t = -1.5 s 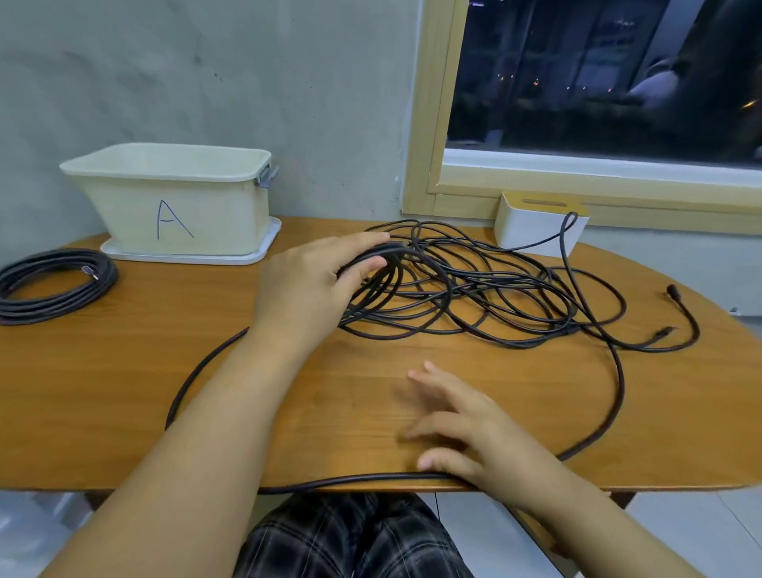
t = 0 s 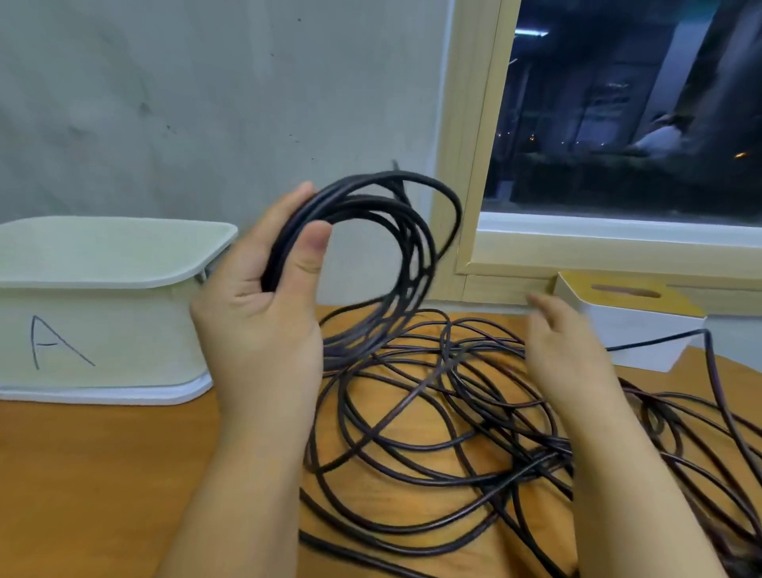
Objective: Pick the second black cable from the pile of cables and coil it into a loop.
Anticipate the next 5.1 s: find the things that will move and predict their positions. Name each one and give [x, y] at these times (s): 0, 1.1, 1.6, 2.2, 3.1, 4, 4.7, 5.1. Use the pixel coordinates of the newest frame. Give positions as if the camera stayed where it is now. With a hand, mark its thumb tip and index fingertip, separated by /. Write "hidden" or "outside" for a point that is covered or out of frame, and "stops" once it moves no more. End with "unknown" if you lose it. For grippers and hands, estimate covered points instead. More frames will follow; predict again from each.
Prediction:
long black cable: [405, 298] [406, 414] [399, 432] [381, 409] [398, 391] [392, 436] [396, 437] [393, 425]
left hand: [323, 214]/[312, 182] [383, 281]/[389, 258] [400, 291]/[413, 252] [379, 297]/[398, 272] [366, 263]/[386, 238] [360, 265]/[382, 291] [437, 310]/[438, 264] [397, 289]/[405, 239]
right hand: [531, 307]/[522, 283] [454, 293]/[449, 329] [424, 303]/[428, 320] [464, 285]/[447, 278] [425, 302]/[423, 260] [403, 320]/[389, 302] [402, 328]/[380, 296] [418, 321]/[419, 328]

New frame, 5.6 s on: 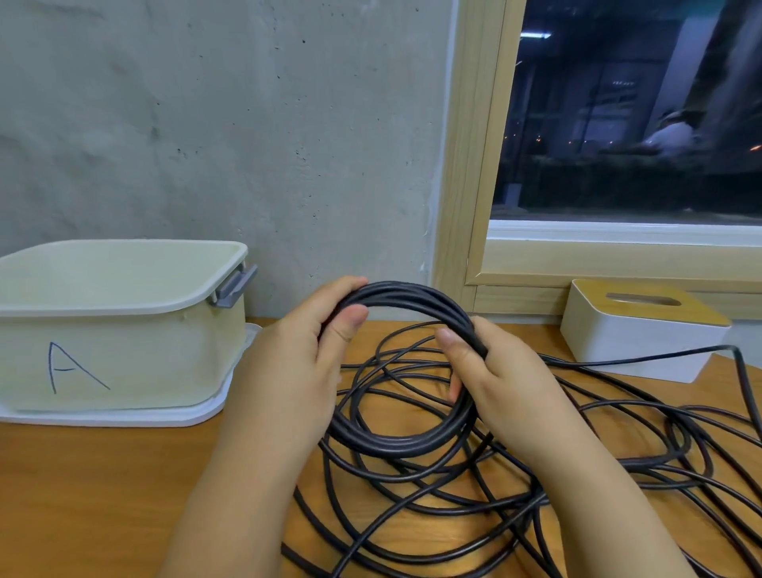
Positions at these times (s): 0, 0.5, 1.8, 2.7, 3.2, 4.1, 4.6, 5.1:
long black cable: [405, 443] [415, 479] [404, 478] [406, 448] [408, 451] [404, 427] [399, 448] [392, 425]
left hand: [365, 308]/[381, 270] [460, 360]/[463, 303] [413, 334]/[416, 285] [377, 289]/[393, 275] [402, 302]/[424, 272] [369, 279]/[374, 239] [408, 309]/[415, 285] [356, 280]/[365, 248]
right hand: [439, 323]/[438, 355] [420, 370]/[402, 354] [412, 342]/[380, 296] [432, 334]/[401, 279] [418, 337]/[441, 262] [438, 323]/[435, 321] [411, 333]/[417, 289] [419, 331]/[421, 287]

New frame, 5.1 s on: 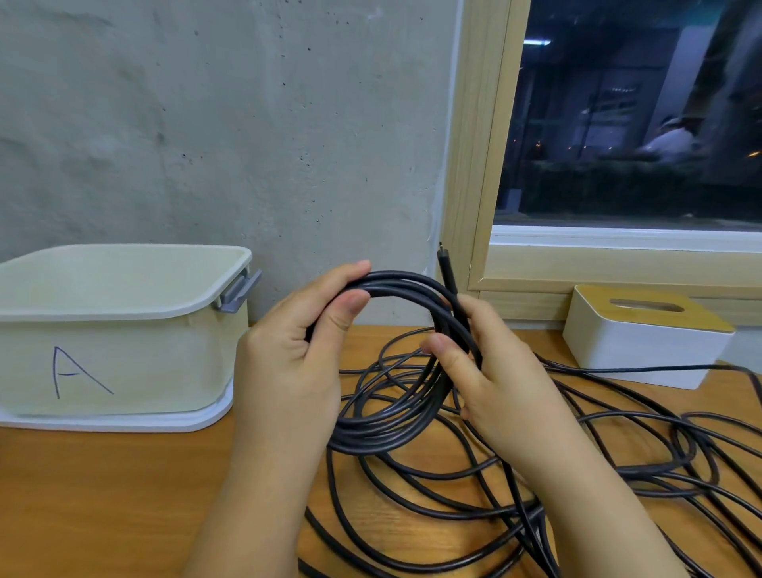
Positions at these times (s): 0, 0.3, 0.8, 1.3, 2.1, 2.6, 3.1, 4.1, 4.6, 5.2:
long black cable: [399, 431] [400, 442] [407, 456] [399, 483] [407, 445] [397, 427] [413, 448] [399, 437] [404, 459] [409, 492]
left hand: [364, 286]/[373, 255] [349, 281]/[360, 258] [361, 297]/[379, 275] [410, 325]/[405, 263] [370, 296]/[385, 287] [316, 272]/[348, 273] [420, 328]/[400, 250] [346, 282]/[363, 259] [377, 310]/[380, 281] [420, 333]/[436, 285]
right hand: [425, 337]/[426, 293] [429, 334]/[426, 284] [446, 325]/[434, 261] [391, 349]/[371, 292] [429, 353]/[419, 313] [433, 333]/[407, 282] [429, 346]/[401, 307] [425, 330]/[428, 262] [427, 337]/[417, 272] [408, 344]/[390, 321]

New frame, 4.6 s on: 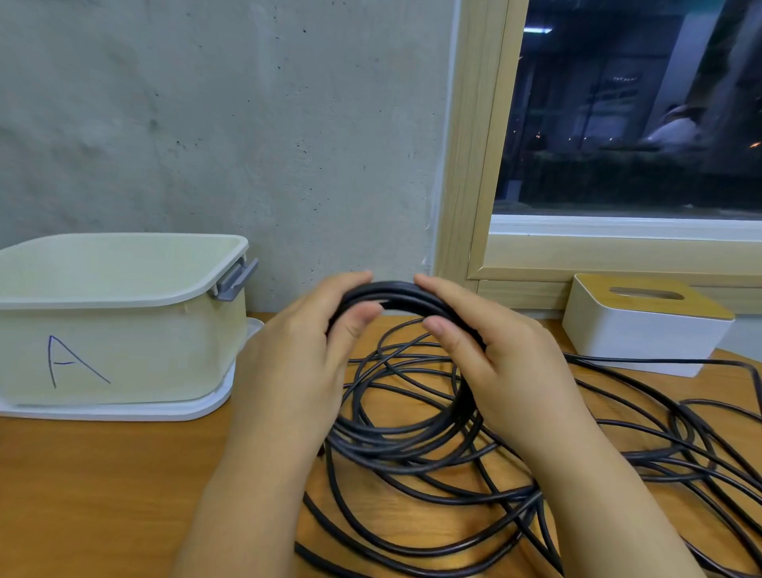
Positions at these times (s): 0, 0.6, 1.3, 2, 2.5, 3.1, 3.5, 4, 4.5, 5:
long black cable: [402, 443] [408, 476] [397, 437] [391, 475] [384, 453] [396, 473] [393, 449] [401, 464] [399, 445] [406, 432]
left hand: [375, 294]/[378, 265] [419, 317]/[435, 268] [331, 259]/[361, 251] [409, 297]/[428, 284] [400, 292]/[420, 274] [434, 320]/[439, 286] [400, 291]/[415, 273] [385, 289]/[405, 262] [425, 290]/[448, 285] [380, 264]/[419, 255]
right hand: [426, 322]/[416, 256] [407, 329]/[389, 306] [425, 324]/[414, 266] [399, 331]/[386, 298] [411, 334]/[393, 286] [402, 342]/[398, 326] [404, 332]/[398, 295] [423, 323]/[421, 315] [415, 329]/[400, 296] [443, 312]/[433, 290]

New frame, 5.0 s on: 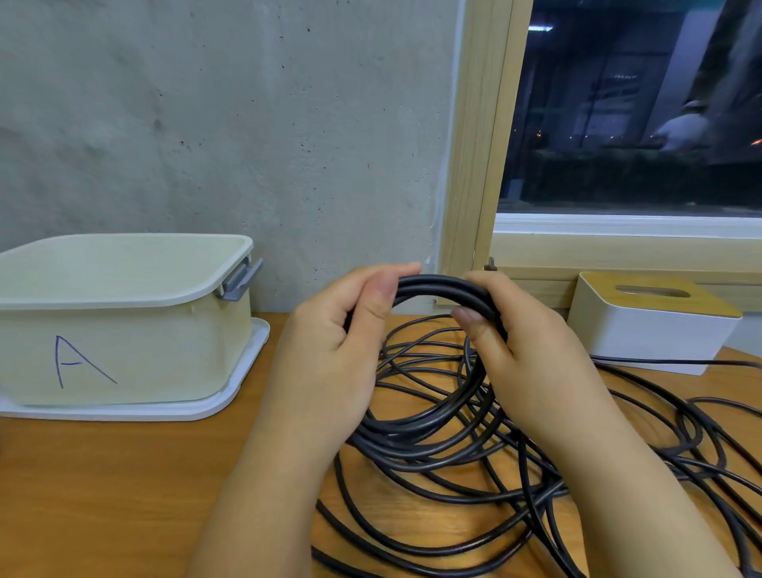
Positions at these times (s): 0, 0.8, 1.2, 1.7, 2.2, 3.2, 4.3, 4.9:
long black cable: [417, 431] [412, 438] [412, 439] [413, 442] [415, 455] [421, 484] [408, 456] [421, 500]
left hand: [391, 262]/[429, 254] [400, 281]/[428, 269] [371, 280]/[398, 269] [357, 267]/[389, 256] [356, 272]/[392, 265] [427, 301]/[435, 257] [318, 262]/[343, 302] [451, 311]/[445, 290]
right hand: [451, 311]/[442, 288] [481, 267]/[462, 255] [468, 313]/[435, 319] [465, 311]/[449, 325] [495, 284]/[468, 313] [437, 286]/[442, 307] [431, 320]/[428, 306] [404, 342]/[402, 323]

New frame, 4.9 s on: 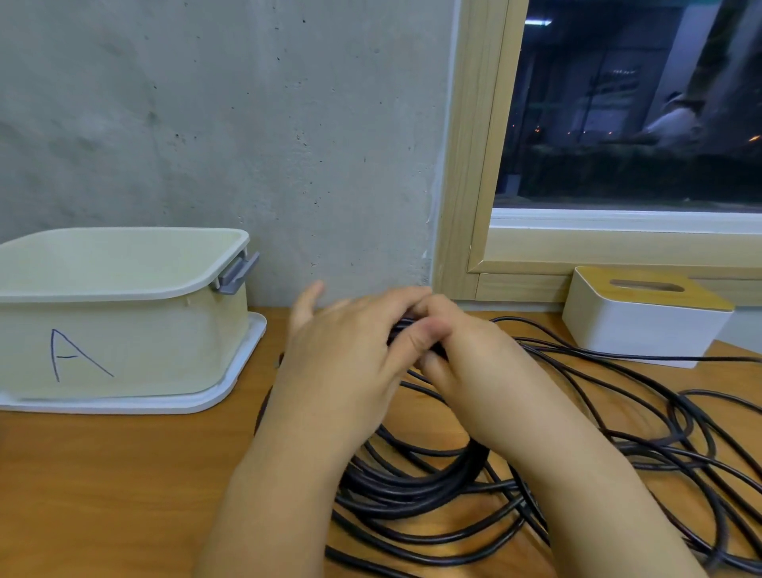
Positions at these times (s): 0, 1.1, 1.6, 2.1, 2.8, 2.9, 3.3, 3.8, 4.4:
long black cable: [414, 489] [403, 434] [406, 456] [408, 447] [423, 447] [418, 436] [416, 444] [417, 484] [410, 444]
left hand: [445, 302]/[440, 283] [364, 251]/[396, 248] [419, 287]/[445, 289] [354, 251]/[386, 263] [427, 289]/[435, 259] [388, 274]/[399, 247] [401, 291]/[399, 253] [422, 312]/[435, 255] [362, 257]/[380, 238]
right hand: [399, 334]/[397, 315] [447, 305]/[441, 313] [399, 337]/[411, 313] [429, 311]/[421, 307] [416, 315]/[428, 271] [423, 306]/[431, 246] [436, 291]/[420, 252] [421, 325]/[415, 289] [447, 296]/[411, 255]

